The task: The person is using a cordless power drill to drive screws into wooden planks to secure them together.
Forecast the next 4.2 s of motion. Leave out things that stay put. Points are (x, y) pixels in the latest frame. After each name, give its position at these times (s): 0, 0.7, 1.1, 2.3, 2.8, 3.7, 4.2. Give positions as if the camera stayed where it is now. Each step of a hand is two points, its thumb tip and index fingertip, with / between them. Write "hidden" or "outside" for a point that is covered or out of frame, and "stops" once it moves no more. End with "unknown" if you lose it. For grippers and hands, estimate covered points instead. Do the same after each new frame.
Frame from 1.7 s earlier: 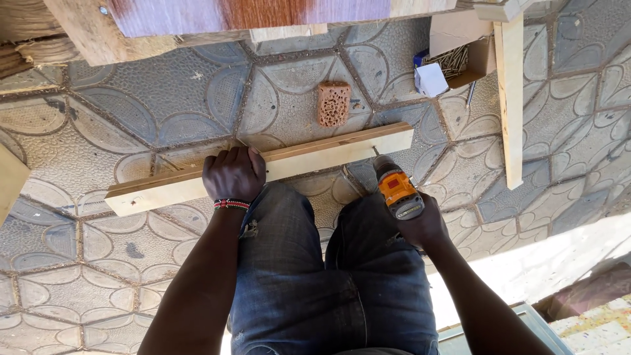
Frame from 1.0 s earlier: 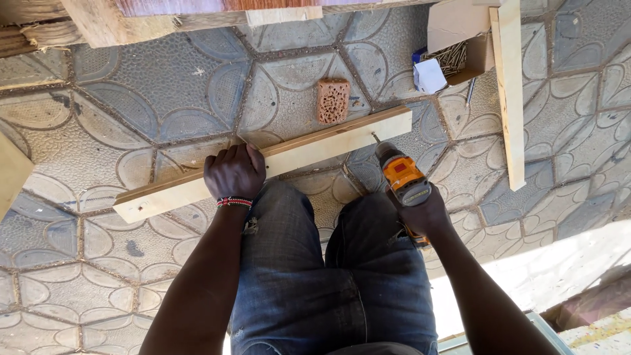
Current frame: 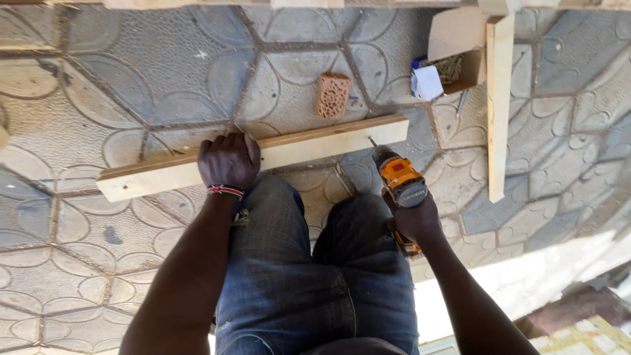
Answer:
wooden beam with screwed-on strip: (264, 154) (264, 154) (262, 157) (261, 157) (261, 155) (278, 151) (278, 151)
left hand: (246, 135)/(244, 147) (247, 136)/(243, 153) (246, 136)/(242, 152) (244, 137)/(243, 153) (243, 134)/(241, 151) (413, 160)/(423, 163) (418, 156)/(424, 166)
right hand: (377, 193)/(385, 206) (376, 197)/(388, 203) (376, 200)/(390, 202) (377, 205)/(394, 195) (372, 208)/(390, 193) (375, 192)/(383, 183) (379, 191)/(384, 180)

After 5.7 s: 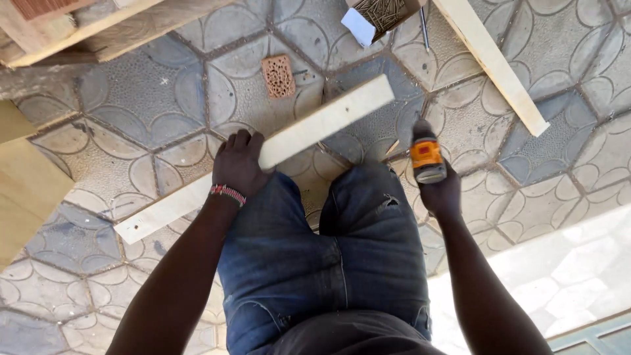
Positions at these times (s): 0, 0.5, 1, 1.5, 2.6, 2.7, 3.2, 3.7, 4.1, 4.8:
orange cordless drill: (427, 158) (447, 184) (434, 187) (440, 183) stops
wooden beam with screwed-on strip: (264, 156) (267, 152) (262, 139) (290, 134) hidden hidden hidden (299, 130) stops
pale plywood strip: (488, 54) (488, 54) (488, 54) (477, 43) (300, 130) (294, 134) (298, 133) (295, 147) (304, 161) (318, 166)
left hand: (277, 168)/(259, 145) (273, 166)/(272, 138) (271, 148)/(277, 124) (306, 140)/(314, 115) (197, 167)/(188, 146) (188, 176)/(180, 154) (192, 174)/(186, 151) (188, 184)/(175, 159) (198, 196)/(192, 173) (225, 212)/(219, 176)
right hand: (418, 168)/(428, 161) (431, 189)/(451, 178) (441, 178)/(466, 172) (460, 78)/(491, 35) (300, 139)/(286, 117) (313, 142)/(305, 115) (402, 109)/(406, 85) (422, 114)/(423, 111) (444, 123)/(450, 121) (363, 194)/(362, 142)

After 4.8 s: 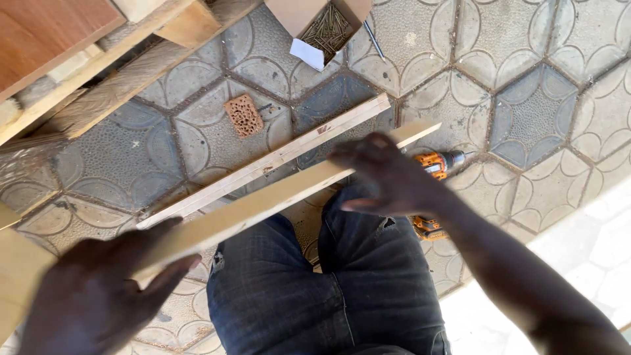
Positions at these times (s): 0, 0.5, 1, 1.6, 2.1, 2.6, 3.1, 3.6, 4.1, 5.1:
wooden beam with screwed-on strip: (268, 162) (268, 162) (268, 162) (268, 162) (265, 161) (261, 160) (242, 182) (238, 186) (203, 174) (187, 191)
pale plywood strip: (291, 191) (390, 43) (285, 163) (275, 166) (266, 167) (266, 173) (244, 194) (239, 198) (202, 185) (184, 201)
left hand: (191, 259)/(177, 221) (322, 165)/(292, 63) (255, 185)/(250, 172) (244, 195)/(233, 174) (239, 190)/(228, 172) (238, 195)/(229, 178) (213, 220)/(205, 203) (211, 223)/(203, 206) (178, 213)/(167, 195) (162, 228)/(152, 211)
right hand: (343, 210)/(329, 158) (330, 118)/(321, 73) (381, 105)/(412, 97) (372, 114)/(394, 102) (388, 128)/(378, 91) (390, 118)/(381, 98) (359, 141)/(350, 124) (357, 140)/(347, 126) (322, 121)/(312, 104) (304, 134)/(288, 119)

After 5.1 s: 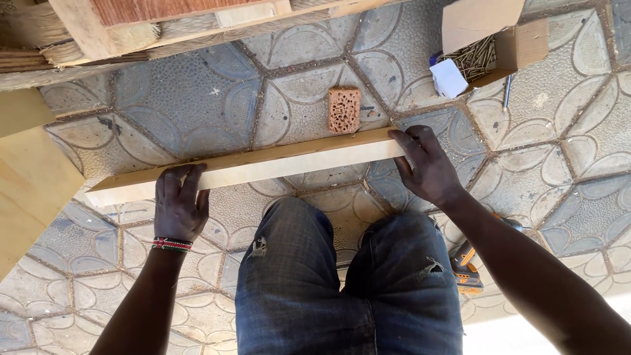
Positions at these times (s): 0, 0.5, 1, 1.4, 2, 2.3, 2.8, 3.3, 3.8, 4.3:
left hand: (205, 185)/(202, 165) (206, 185)/(203, 165) (217, 190)/(203, 166) (326, 178)/(323, 146) (328, 164)/(336, 143) (329, 165)/(335, 146) (318, 173)/(324, 143) (331, 171)/(330, 143) (323, 168)/(329, 143) (332, 171)/(337, 143)
right hand: (397, 153)/(390, 133) (396, 153)/(389, 132) (393, 152)/(387, 134) (391, 151)/(390, 132) (387, 159)/(390, 125) (380, 161)/(383, 130) (404, 163)/(419, 127) (394, 172)/(412, 140) (403, 153)/(413, 142) (426, 181)/(443, 171)

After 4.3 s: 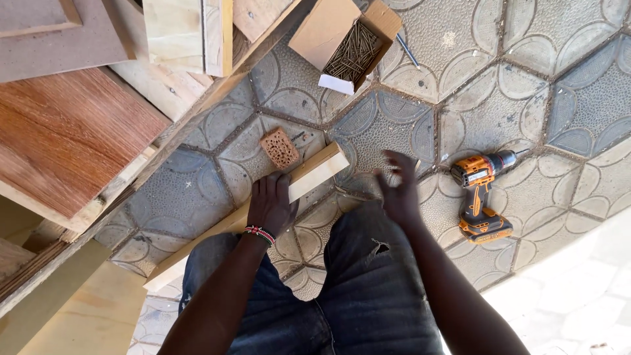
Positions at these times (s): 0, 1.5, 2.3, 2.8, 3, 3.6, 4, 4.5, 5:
orange-brown block with holes: (279, 148) hidden (278, 147) (271, 145) (270, 148) (271, 152) (260, 149) (251, 159) (256, 150)
left hand: (300, 197)/(288, 176) (317, 67)/(308, 66) (280, 154)/(252, 154) (288, 154)/(252, 129) (283, 157)/(254, 130) (287, 161)/(254, 130) (279, 158)/(219, 125) (287, 202)/(274, 144) (270, 163)/(237, 126)
right hand: (375, 169)/(387, 153) (423, 147)/(432, 138) (354, 77)/(359, 74) (287, 141)/(290, 149) (284, 133)/(291, 144) (269, 141)/(280, 152) (290, 145)/(280, 148) (286, 191)/(296, 189) (277, 149)/(290, 166)

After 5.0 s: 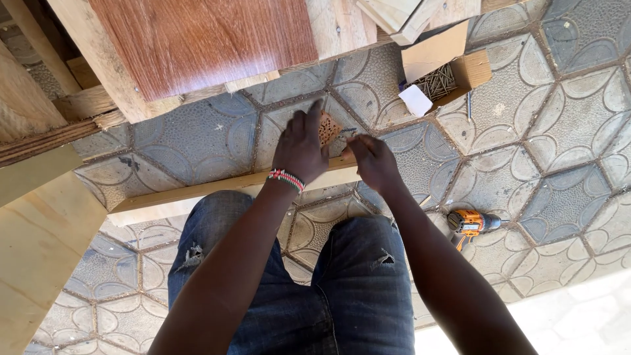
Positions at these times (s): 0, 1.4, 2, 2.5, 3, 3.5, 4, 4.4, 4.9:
orange cordless drill: (467, 226) (467, 226) (467, 226) (467, 226) (465, 241) (449, 252) (431, 259) (417, 257) (392, 260)
brass screw: hidden hidden hidden (379, 201) (368, 204) (378, 198) (385, 199) (380, 200) (363, 199)
brass screw: (347, 139) hidden (350, 129) (375, 150) (396, 169) stops
left hand: (326, 146)/(319, 99) (323, 141)/(320, 111) (333, 141)/(313, 100) (362, 158)/(373, 163) (372, 191)/(373, 188) (376, 186)/(384, 186) (375, 184)/(388, 181) (372, 182)/(383, 181) (370, 183)/(369, 188)
right hand: (345, 136)/(343, 157) (325, 118)/(329, 136) (361, 128)/(352, 145) (427, 169)/(417, 176) (444, 241)/(467, 240) (428, 275)/(434, 264) (417, 276)/(424, 257) (408, 274)/(415, 248) (391, 281)/(391, 247)

